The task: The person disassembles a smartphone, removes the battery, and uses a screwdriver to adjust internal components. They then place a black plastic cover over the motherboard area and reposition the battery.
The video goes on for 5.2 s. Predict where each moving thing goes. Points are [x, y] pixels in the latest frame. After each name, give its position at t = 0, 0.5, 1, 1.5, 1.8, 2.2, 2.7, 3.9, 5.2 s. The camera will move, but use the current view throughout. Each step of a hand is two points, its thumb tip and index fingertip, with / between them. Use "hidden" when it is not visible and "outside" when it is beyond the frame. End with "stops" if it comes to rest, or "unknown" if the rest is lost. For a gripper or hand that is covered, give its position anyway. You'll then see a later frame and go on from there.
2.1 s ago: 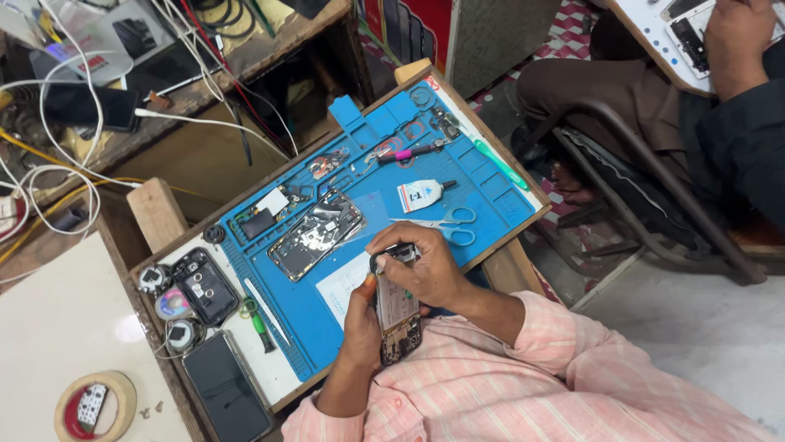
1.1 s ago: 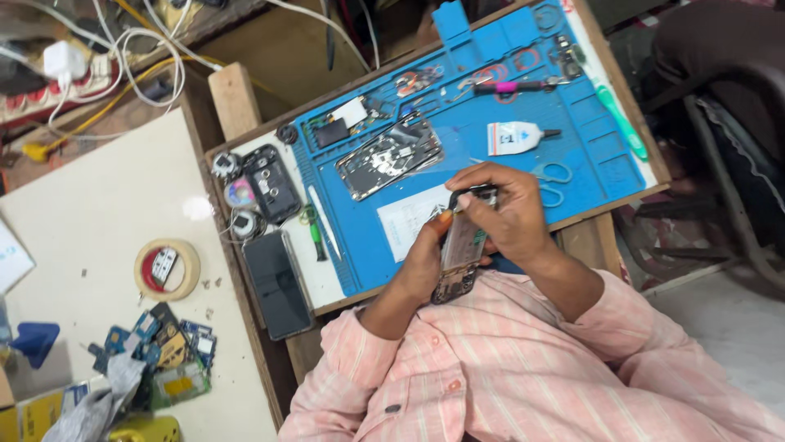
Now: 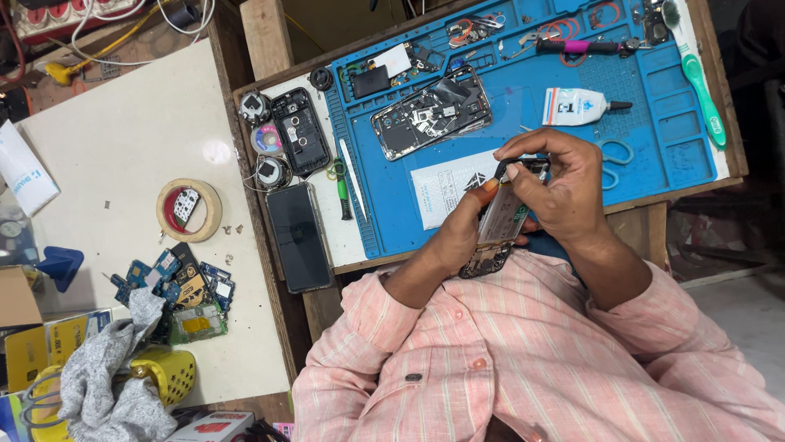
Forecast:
left hand: [487, 181]/[529, 196] [476, 176]/[527, 189] [469, 175]/[527, 182] [463, 181]/[516, 179] [464, 181]/[517, 180] [465, 184]/[515, 184] [466, 189]/[505, 190] [467, 205]/[512, 204] [468, 192]/[519, 190]
right hand: [511, 167]/[507, 156] [498, 174]/[497, 151] [501, 164]/[492, 152] [491, 180]/[501, 153] [492, 180]/[504, 154] [491, 182]/[501, 170] [491, 193]/[494, 186] [495, 201]/[509, 178] [502, 177]/[509, 170]

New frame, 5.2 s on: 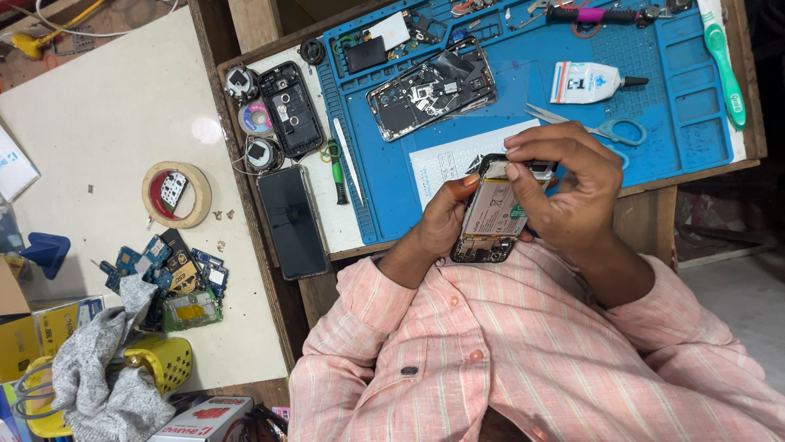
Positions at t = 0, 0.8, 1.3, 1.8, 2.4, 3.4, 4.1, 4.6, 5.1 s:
left hand: [471, 176]/[524, 174] [483, 171]/[530, 189] [466, 159]/[522, 163] [478, 160]/[532, 166] [468, 159]/[528, 167] [460, 153]/[523, 156] [466, 148]/[527, 164] stops
right hand: [509, 162]/[517, 154] [507, 165]/[514, 144] [508, 161]/[505, 132] [513, 157]/[526, 136] [514, 153]/[514, 136] [508, 155]/[510, 140] [503, 157]/[502, 132] stops

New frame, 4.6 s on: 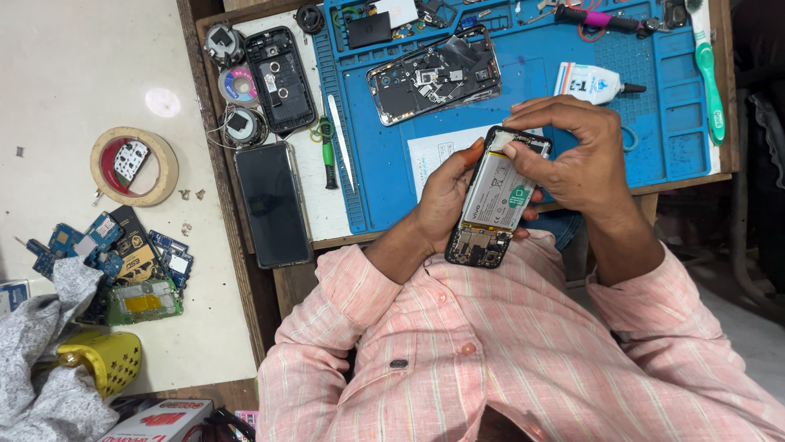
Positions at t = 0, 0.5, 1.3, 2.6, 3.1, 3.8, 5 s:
left hand: [473, 138]/[532, 158] [470, 137]/[528, 157] [480, 145]/[532, 165] [484, 152]/[533, 168] [478, 150]/[530, 165] [478, 149]/[533, 171] [470, 162]/[513, 167]
right hand: [512, 149]/[514, 124] [509, 144]/[513, 119] [513, 146]/[512, 129] [523, 159]/[522, 139] [513, 157]/[532, 139] [515, 157]/[529, 147] [511, 176]/[518, 178]

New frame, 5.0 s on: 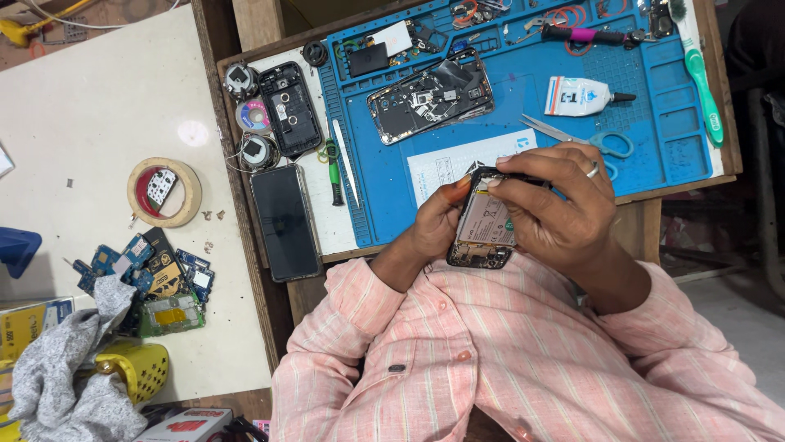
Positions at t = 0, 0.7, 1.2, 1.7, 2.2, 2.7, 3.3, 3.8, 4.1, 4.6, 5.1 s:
opened smartphone with exposed battery: [488, 220] [497, 216] [497, 213] [498, 212] [498, 211] [499, 211] [500, 210] [492, 203] [486, 199] [454, 182] [442, 179]
left hand: [465, 175]/[507, 178] [472, 174]/[520, 185] [471, 167]/[526, 178] [471, 167]/[529, 179] [472, 168]/[526, 178] [476, 167]/[527, 184] [474, 164]/[531, 176] [457, 152]/[522, 165] [447, 145]/[519, 158] [408, 136]/[479, 138] [403, 138]/[472, 140]
right hand: [495, 186]/[498, 188] [504, 185]/[515, 157] [515, 171]/[512, 155] [524, 166]/[514, 156] [511, 170]/[512, 156] [510, 163]/[514, 151] [535, 165]/[512, 150] [529, 149]/[530, 135] [567, 185]/[572, 156] [464, 318]/[452, 302] [587, 162]/[588, 148]

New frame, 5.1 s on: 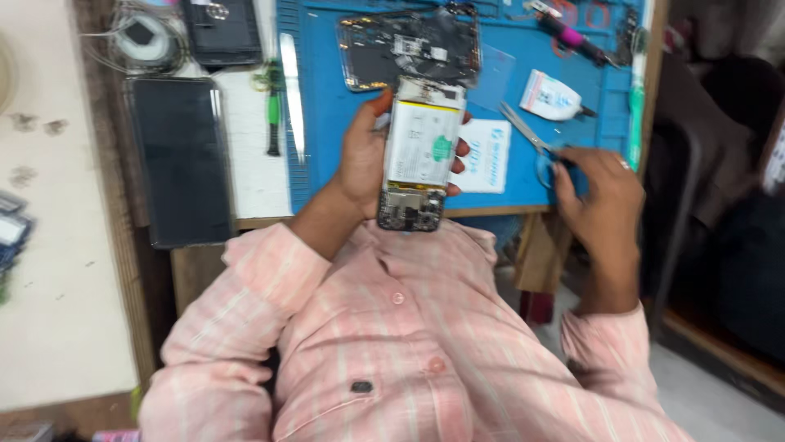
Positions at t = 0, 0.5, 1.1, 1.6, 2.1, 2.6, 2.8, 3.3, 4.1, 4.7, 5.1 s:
opened smartphone with exposed battery: [422, 153] [429, 157] [430, 167] [431, 172] [430, 173] [432, 174] [432, 173] [432, 175] [433, 176] [434, 179] [437, 182]
blue-handled scissors: [542, 149] [595, 158] [490, 125] [497, 130] [501, 131] [505, 134] [507, 133] [516, 134] [565, 140] [647, 150] [647, 150]
left hand: [387, 90]/[467, 116] [402, 91]/[473, 120] [415, 101]/[473, 135] [421, 106]/[475, 140] [423, 110]/[474, 144] [425, 110]/[475, 148] [427, 111]/[474, 149] [425, 111]/[476, 143] [428, 114]/[482, 149] [428, 119]/[479, 152] [432, 121]/[475, 159]
right hand: [556, 168]/[563, 155] [591, 174]/[617, 142] [493, 157]/[501, 117] [497, 160]/[503, 124] [497, 160]/[504, 125] [497, 161]/[504, 127] [499, 161]/[504, 127] [500, 162]/[510, 127] [544, 163]/[560, 157] [525, 153]/[539, 124] [475, 128]/[475, 113]

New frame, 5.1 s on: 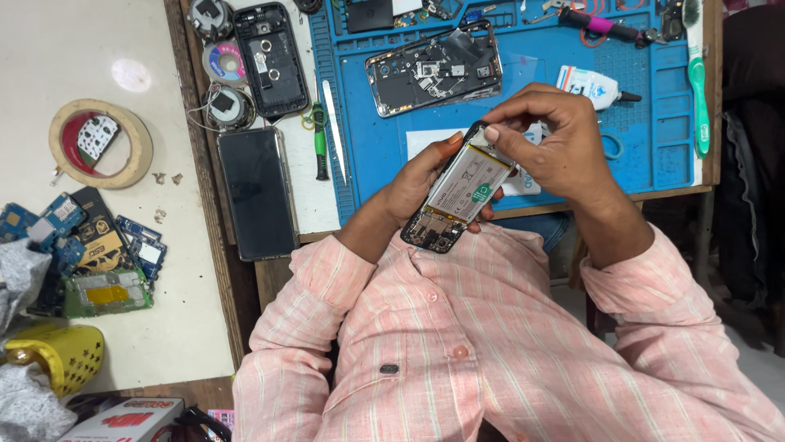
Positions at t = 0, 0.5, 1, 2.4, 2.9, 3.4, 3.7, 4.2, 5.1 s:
opened smartphone with exposed battery: [462, 188] [462, 188] [462, 188] [495, 96] [502, 166] [478, 168] [470, 164] stops
left hand: [452, 132]/[503, 162] [451, 135]/[505, 163] [453, 134]/[502, 161] [487, 181]/[483, 123] [446, 211]/[419, 110] [440, 208]/[425, 135] [439, 205]/[418, 138] stops
right hand: [489, 133]/[487, 119] [500, 119]/[494, 123] [497, 132]/[492, 116] [584, 73]/[575, 72] [556, 145]/[551, 128] [519, 153]/[523, 135] [490, 98]/[491, 87] [455, 80]/[462, 76] [421, 72]/[420, 65]

